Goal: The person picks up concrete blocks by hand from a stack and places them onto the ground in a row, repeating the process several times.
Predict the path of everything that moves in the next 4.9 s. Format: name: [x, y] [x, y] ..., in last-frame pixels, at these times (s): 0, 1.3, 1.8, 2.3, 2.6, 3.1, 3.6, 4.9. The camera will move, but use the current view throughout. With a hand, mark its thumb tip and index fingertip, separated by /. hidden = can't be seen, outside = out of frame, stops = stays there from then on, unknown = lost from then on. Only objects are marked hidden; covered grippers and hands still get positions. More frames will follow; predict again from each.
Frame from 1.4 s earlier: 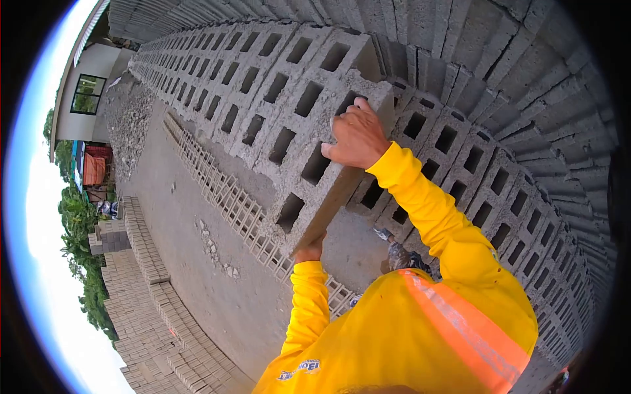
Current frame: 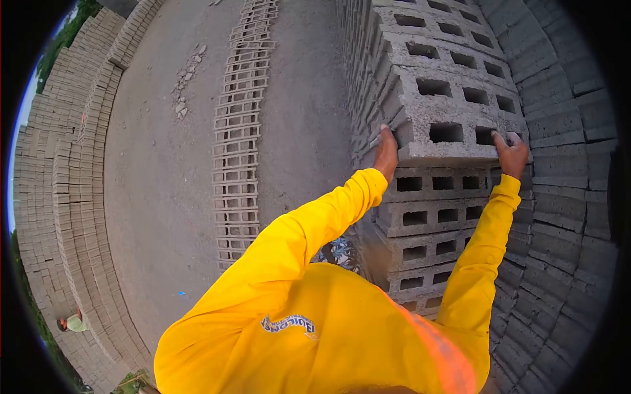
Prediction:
gray hollow concrete block: [458, 138] hidden hidden [470, 122] stops
gray hollow concrete block: hidden [232, 306] [237, 301] [266, 303] [319, 294] [461, 217] [484, 230] [462, 174]
left hand: [387, 125]/[387, 135] [243, 312]/[235, 308] [243, 303]/[239, 304] [257, 308]/[256, 305] [286, 301]/[281, 305] [445, 212]/[434, 206] [483, 198]/[471, 174] [375, 194]/[378, 184]
right hand: [497, 132]/[509, 131] [389, 295]/[416, 291] [397, 295]/[418, 288] [367, 309]/[393, 307] [372, 316]/[401, 311] [389, 322]/[411, 313] [462, 262]/[479, 257] [504, 182]/[509, 182]

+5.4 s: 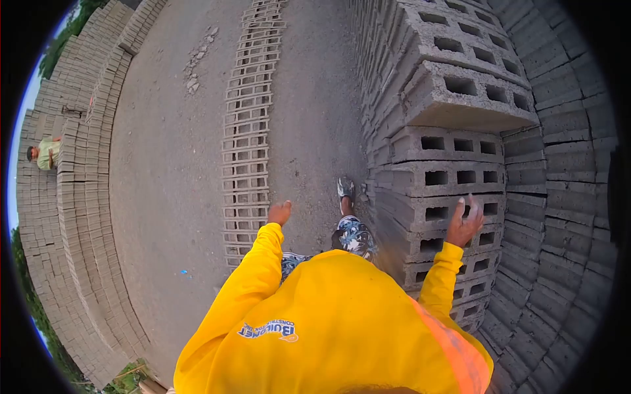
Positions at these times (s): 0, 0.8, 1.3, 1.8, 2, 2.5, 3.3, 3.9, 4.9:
gray hollow concrete block: [239, 290] [239, 290] [245, 287] [275, 287] [306, 279] [439, 171] [489, 148] [453, 131] [486, 130]
left hand: [289, 203]/[286, 206] [251, 307]/[245, 307] [252, 290]/[246, 290] [264, 294]/[263, 292] [276, 290]/[269, 296] [402, 176]/[392, 179] [486, 108]/[467, 91] [385, 146]/[382, 136] [302, 218]/[296, 221]
right hand: [464, 202]/[473, 196] [407, 269]/[433, 262] [423, 266]/[438, 258] [395, 279]/[419, 276] [396, 286]/[418, 282] [408, 294]/[430, 281] [496, 187]/[510, 182] [501, 131]/[507, 134] [473, 224]/[477, 220]

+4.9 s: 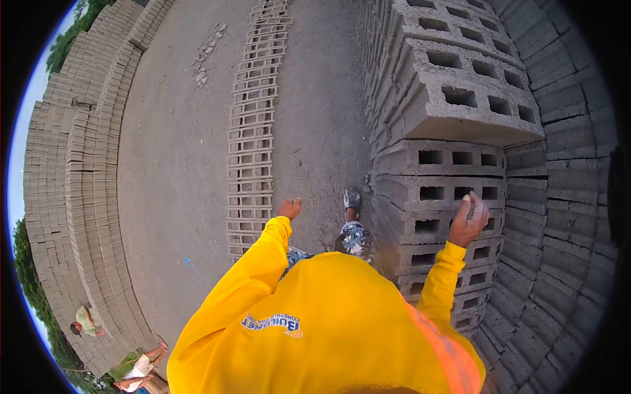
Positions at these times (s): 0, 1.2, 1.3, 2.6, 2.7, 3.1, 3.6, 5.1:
gray hollow concrete block: hidden [241, 289] [241, 288] [405, 206] [435, 188] [487, 170] [479, 158] [484, 145]
left hand: [299, 199]/[294, 202] [251, 291]/[244, 291] [251, 290]/[246, 291] [361, 215]/[358, 210] [393, 192]/[389, 186] [497, 155]/[478, 149] [351, 112]/[350, 114] [350, 165]/[348, 164]
right hand: [467, 199]/[471, 195] [401, 288]/[421, 279] [404, 290]/[422, 281] [393, 313]/[414, 302] [402, 309]/[421, 299] [435, 283]/[452, 275] [504, 199]/[523, 194] [513, 202]/[516, 198]

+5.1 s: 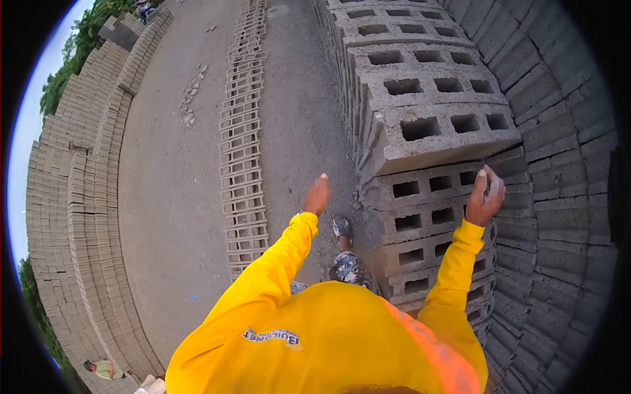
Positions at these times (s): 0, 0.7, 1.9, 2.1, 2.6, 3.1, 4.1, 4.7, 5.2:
ladder-shaped metal frame: [249, 343] [249, 343] [249, 343] [254, 341] [257, 336] [260, 344] [226, 347] [222, 342] [219, 342]
left hand: [324, 177]/[324, 177] [256, 339]/[258, 341] [258, 338]/[254, 337] [269, 345]/[268, 346] [267, 348]/[269, 351] [259, 358]/[262, 357] [267, 332]/[266, 331] stops
right hand: [483, 173]/[486, 169] [383, 315]/[407, 308] [395, 305]/[418, 297] [397, 302]/[423, 295] [309, 334]/[312, 325] [254, 349]/[262, 349] [224, 356]/[226, 353] [224, 351]/[227, 350] [220, 351]/[223, 351]

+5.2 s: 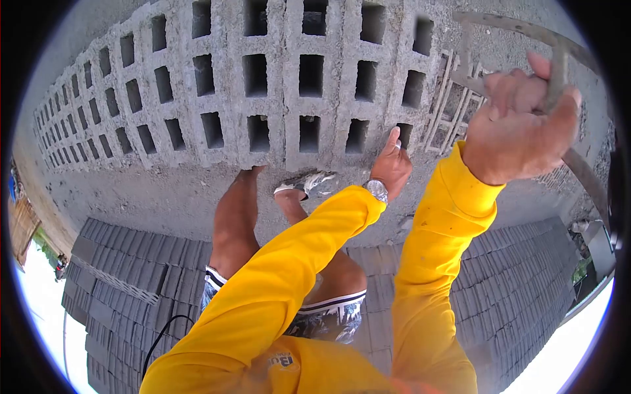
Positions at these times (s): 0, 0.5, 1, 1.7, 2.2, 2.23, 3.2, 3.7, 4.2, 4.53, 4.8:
ladder-shaped metal frame: [552, 94] [556, 169] [455, 243] [409, 204] [413, 183] [412, 176] [365, 213] [386, 231] [378, 223] [359, 259] [335, 252]
gray hollow concrete block: [414, 89] [429, 93] [405, 85] [401, 112] [400, 110] [400, 110] stops
gray hollow concrete block: [366, 81] [366, 81] [366, 81] [366, 81] [366, 81] [366, 81] [348, 72] [352, 110] [354, 85] [360, 92] [360, 92]
gray hollow concrete block: [311, 76] [311, 76] [311, 76] [311, 76] [311, 76] [311, 76] [311, 76] [311, 76] [311, 76] [311, 76] [300, 61]
left hand: [398, 160]/[393, 158] [416, 162]/[410, 158] [390, 166]/[386, 154] [398, 162]/[396, 157] [396, 160]/[395, 150] [396, 159]/[394, 149] [345, 159]/[337, 141] [356, 176]/[356, 176] [347, 168]/[338, 159] [351, 175]/[347, 155] [306, 164]/[297, 141]
right hand: [562, 96]/[528, 58] [564, 185]/[544, 153] [431, 222]/[426, 214] [412, 192]/[412, 185] [410, 177]/[406, 170] [407, 173]/[402, 166] [354, 204]/[349, 196] [386, 217]/[383, 208] [375, 213]/[372, 205] [351, 241]/[348, 232] [332, 237]/[326, 222]

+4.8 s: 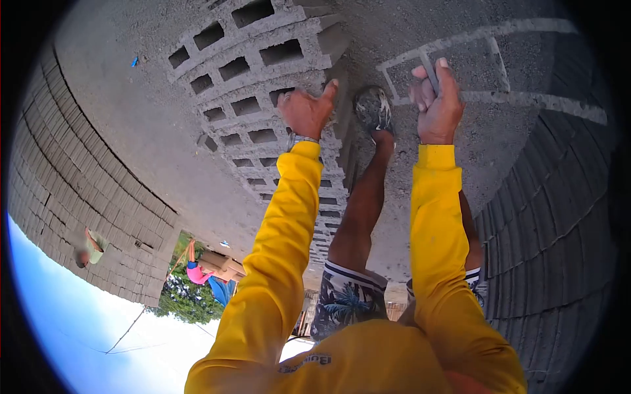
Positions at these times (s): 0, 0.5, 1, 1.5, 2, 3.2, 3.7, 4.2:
ladder-shaped metal frame: [473, 67] [460, 62] [441, 52] [472, 105] [455, 116] [394, 81] [473, 159] [436, 156]
gray hollow concrete block: [248, 104] [272, 99] [269, 99] [251, 103] stops
gray hollow concrete block: [261, 136] [261, 136] [261, 136] [261, 136] [258, 130] [279, 127] [246, 123] [246, 123]
left hand: [332, 87]/[307, 98] [322, 97]/[302, 119] [326, 94]/[305, 117] [331, 132]/[305, 127] [343, 119]/[319, 132] [337, 135]/[318, 154] [330, 141]/[325, 138] [342, 152]/[326, 165]
right hand: [444, 63]/[423, 63] [424, 56]/[412, 59] [412, 51]/[402, 52] [444, 109]/[437, 113] [429, 117]/[420, 118] [382, 88]/[371, 95] [454, 148]/[440, 147] [410, 156]/[401, 158]

